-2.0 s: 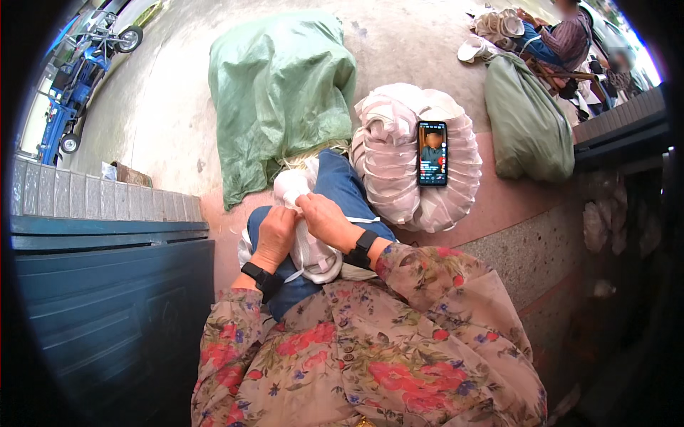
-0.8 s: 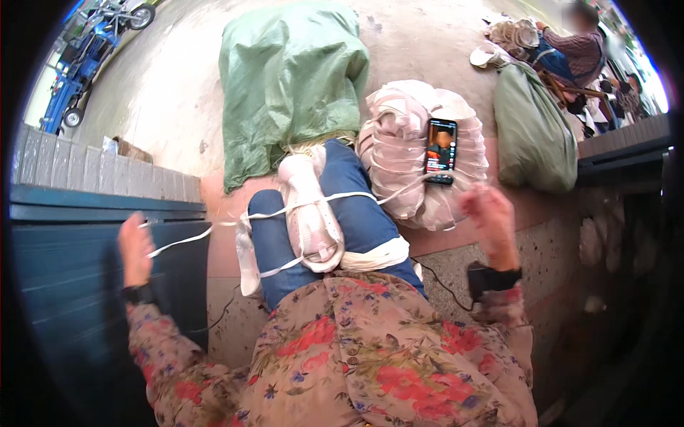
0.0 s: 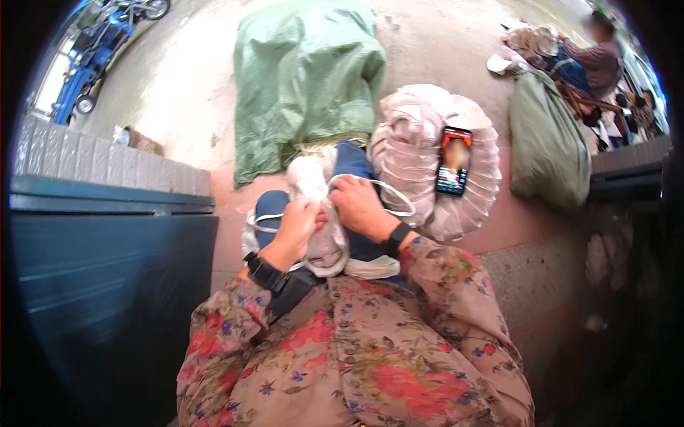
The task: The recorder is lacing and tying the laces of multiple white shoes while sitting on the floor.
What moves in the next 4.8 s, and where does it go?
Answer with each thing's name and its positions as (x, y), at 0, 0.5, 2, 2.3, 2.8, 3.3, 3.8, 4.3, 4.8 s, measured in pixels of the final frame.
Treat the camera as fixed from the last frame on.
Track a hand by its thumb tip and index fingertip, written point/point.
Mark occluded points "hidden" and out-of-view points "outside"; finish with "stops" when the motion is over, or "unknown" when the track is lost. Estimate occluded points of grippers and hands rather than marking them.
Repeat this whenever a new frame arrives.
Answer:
white shoelace: (331, 185) (333, 182) (331, 190) (329, 188) (326, 190) (330, 196) (329, 196) (310, 208) (308, 201)
left hand: (318, 203)/(324, 206) (311, 206)/(317, 207) (307, 211)/(310, 200) (316, 216)/(320, 211) (312, 212)/(315, 206) (323, 214)/(317, 216) (317, 220)/(312, 221) (284, 222)/(288, 215) (297, 207)/(295, 210)
right hand: (339, 204)/(334, 200) (329, 207)/(331, 201) (336, 204)/(334, 200) (335, 208)/(332, 203) (328, 213)/(330, 208) (334, 218)/(332, 214) (329, 223)/(328, 214) (307, 245)/(313, 239) (314, 200)/(324, 198)

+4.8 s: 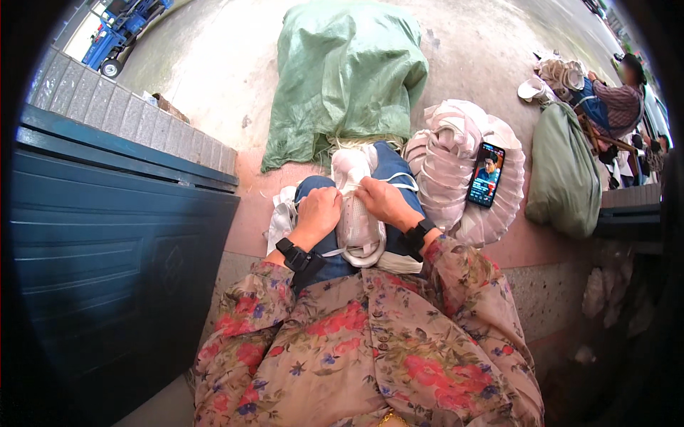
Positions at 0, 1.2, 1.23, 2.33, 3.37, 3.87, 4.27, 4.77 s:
white shoelace: (351, 191) (365, 193) (365, 192) (372, 197) (365, 196) (372, 195) (399, 210) (387, 195)
left hand: (340, 196)/(336, 198) (341, 213)/(338, 204) (341, 213)/(338, 204) (353, 220)/(358, 206) (372, 210)/(369, 212) (345, 196)/(345, 192) (343, 187)/(349, 185) (361, 186)/(368, 177)
right hand: (358, 191)/(366, 191) (356, 213)/(357, 213) (356, 216)/(356, 214) (381, 258)/(388, 257) (375, 204)/(365, 202) (383, 202)/(373, 209) (480, 113)/(455, 108) unknown

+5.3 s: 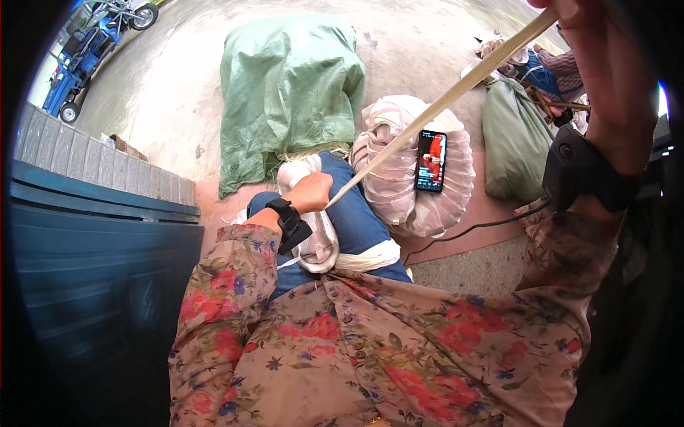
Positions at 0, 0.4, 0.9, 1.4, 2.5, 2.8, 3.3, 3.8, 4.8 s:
white shoelace: (347, 187) (356, 193) (340, 205) (334, 212) (330, 222) (337, 198) (324, 199) (316, 209) (315, 205)
left hand: (326, 193)/(325, 190) (321, 197)/(321, 196) (326, 200)/(325, 195) (332, 204)/(328, 196) (311, 192)/(310, 190) (295, 185)/(293, 182) (307, 183)/(307, 181) (151, 136)/(158, 146) (292, 218)/(294, 216)
right hand: (596, 16)/outside (625, 55)/(597, 39) (444, 85)/(419, 92) (332, 228)/(336, 227) (371, 274)/(371, 271) (425, 136)/(409, 125) unknown

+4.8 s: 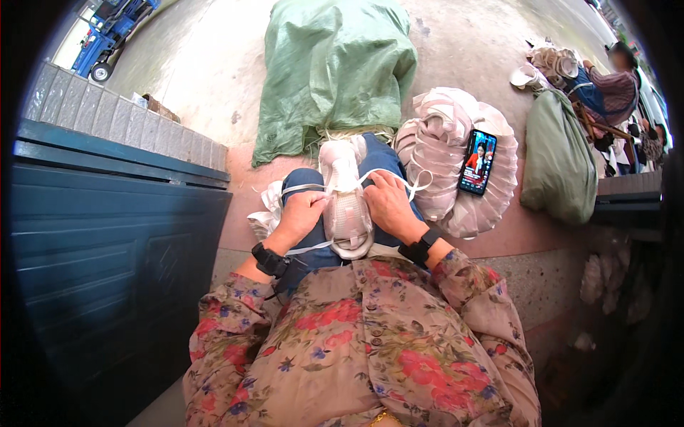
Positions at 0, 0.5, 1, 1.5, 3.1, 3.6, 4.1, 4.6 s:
white shoelace: (351, 190) (346, 187) (348, 187) (345, 190) (367, 197) (367, 195) (361, 196) (356, 196)
left hand: (325, 201)/(327, 199) (326, 199)/(321, 202) (326, 196)/(324, 196) (324, 208)/(320, 203) (357, 175)/(355, 168) (336, 184)/(331, 183) (332, 186)/(319, 191) (327, 186)/(323, 200)
right hand: (371, 198)/(371, 194) (366, 198)/(366, 198) (366, 196)/(368, 194) (363, 205)/(366, 201) (639, 181)/(635, 173) (368, 221)/(370, 221) (347, 232)/(351, 235) (342, 210)/(343, 204)

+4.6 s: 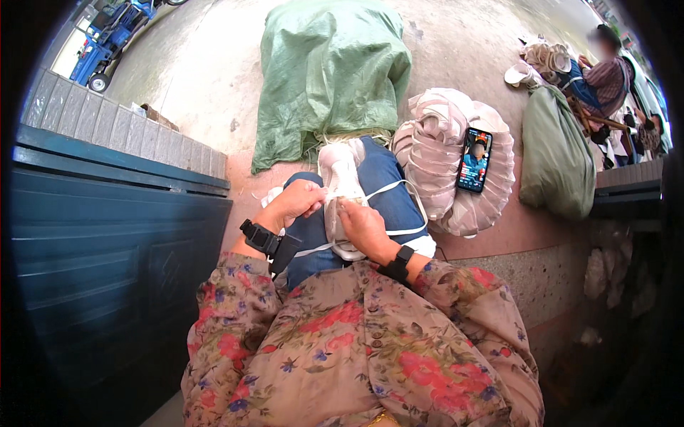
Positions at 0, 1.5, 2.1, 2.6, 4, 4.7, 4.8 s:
white shoelace: (355, 199) (377, 189) (348, 207) (347, 200) (347, 200) (351, 198) (360, 193)
left hand: (326, 189)/(322, 204) (354, 184)/(354, 191) (241, 177)/(250, 185) (323, 208)/(322, 207) (337, 223)/(326, 216) (335, 214)/(335, 210) (346, 210)/(346, 205)

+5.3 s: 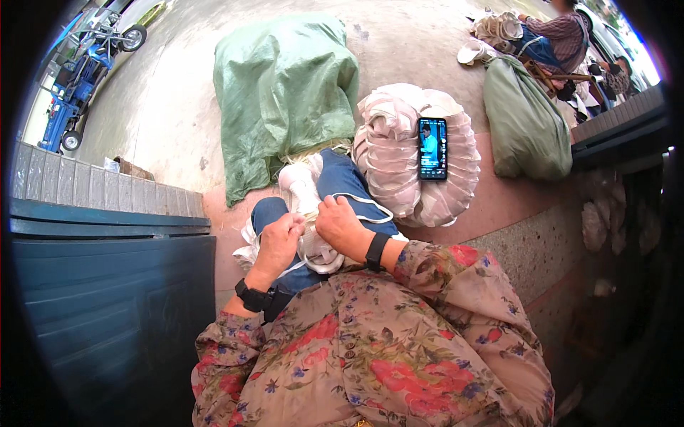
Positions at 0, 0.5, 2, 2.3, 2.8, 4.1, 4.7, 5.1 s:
white shoelace: (312, 216) (315, 217) (315, 216) (325, 216) (310, 222) (312, 218) (311, 227) (314, 230)
left hand: (299, 225)/(301, 220) (303, 238)/(303, 238) (316, 233)/(309, 215) (320, 236)/(322, 224) (316, 248)/(312, 244) (303, 230)/(305, 216) (221, 265)/(219, 267) (185, 287)/(185, 289)
right hand: (328, 229)/(329, 226) (338, 189)/(342, 185) (325, 224)/(320, 208) (332, 215)/(333, 206) (330, 226)/(329, 224) (314, 229)/(316, 226) (400, 222)/(394, 231) (463, 228)/(459, 231)

